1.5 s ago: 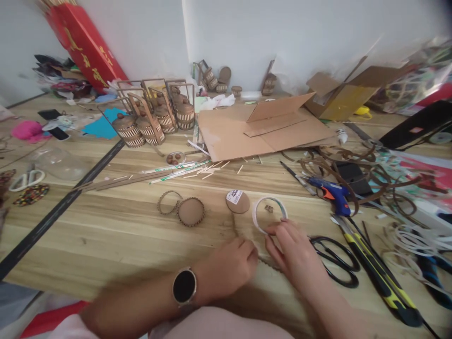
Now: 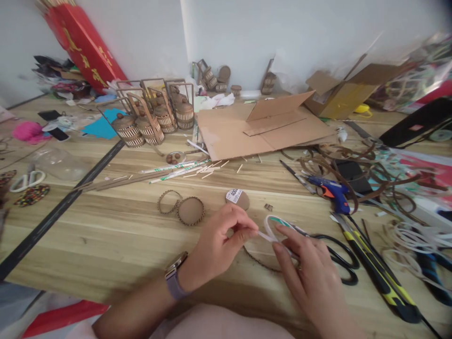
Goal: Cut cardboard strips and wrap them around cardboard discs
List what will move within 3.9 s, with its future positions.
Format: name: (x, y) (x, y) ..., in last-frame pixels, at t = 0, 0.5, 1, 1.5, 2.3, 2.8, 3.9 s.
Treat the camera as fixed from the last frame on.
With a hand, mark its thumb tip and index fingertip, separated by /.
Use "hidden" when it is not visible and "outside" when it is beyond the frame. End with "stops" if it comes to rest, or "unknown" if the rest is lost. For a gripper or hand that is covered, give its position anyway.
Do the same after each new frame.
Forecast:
white tape roll: (285, 235) (327, 273) (279, 293) (279, 283) (276, 274) (279, 279) (267, 272)
thin corrugated cardboard strip: (255, 259) (258, 262) (249, 249) (241, 238) (230, 247) stops
left hand: (256, 227)/(257, 234) (239, 233)/(239, 238) (233, 264)/(235, 256) (217, 256)/(226, 249) (223, 250)/(227, 251) (222, 253)/(225, 260) (221, 251)/(222, 259)
right hand: (277, 245)/(272, 227) (321, 251)/(319, 253) (255, 257)/(264, 267) (248, 254)/(258, 262) (249, 255)/(254, 262) (252, 259)/(257, 268) (244, 253)/(244, 261)

